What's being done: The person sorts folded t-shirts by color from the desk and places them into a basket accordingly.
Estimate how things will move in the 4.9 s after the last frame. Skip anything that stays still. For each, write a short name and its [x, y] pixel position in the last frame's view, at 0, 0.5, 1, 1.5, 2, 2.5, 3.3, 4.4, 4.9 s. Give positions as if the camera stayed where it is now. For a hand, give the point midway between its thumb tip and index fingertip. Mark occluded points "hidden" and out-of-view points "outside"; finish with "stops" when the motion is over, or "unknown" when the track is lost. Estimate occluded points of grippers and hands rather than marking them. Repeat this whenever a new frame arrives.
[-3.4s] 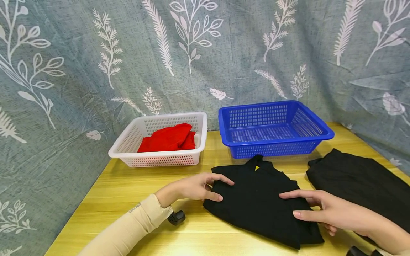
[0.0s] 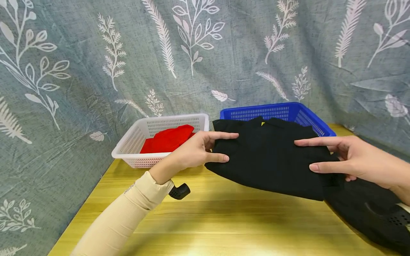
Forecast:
folded black t-shirt with yellow tag: [272, 156] [271, 133] [272, 120] [271, 118] [274, 131] stops
left hand: [237, 147] [240, 131] [246, 121] [249, 123] [246, 131] [246, 133] [254, 140] [299, 187] [312, 205]
right hand: [305, 152] [300, 129] [294, 113] [292, 112] [297, 118] [298, 119] [309, 125] [353, 148] unknown

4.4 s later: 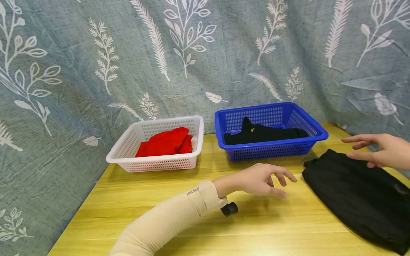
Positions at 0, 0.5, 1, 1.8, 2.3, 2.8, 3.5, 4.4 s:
plain folded black t-shirt: [359, 196] [359, 196] [347, 201] [308, 203] [279, 204] [258, 204] [259, 206] [254, 212]
left hand: [292, 187] [306, 204] [304, 204] [277, 196] [254, 186] [239, 173] [223, 197] [229, 202]

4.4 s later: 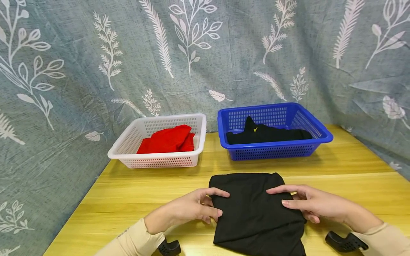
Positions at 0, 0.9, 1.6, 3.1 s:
plain folded black t-shirt: [256, 213] [254, 213] [255, 213] [270, 150]
left hand: [230, 202] [238, 210] [233, 204] [243, 135]
right hand: [279, 194] [277, 203] [276, 201] [293, 128]

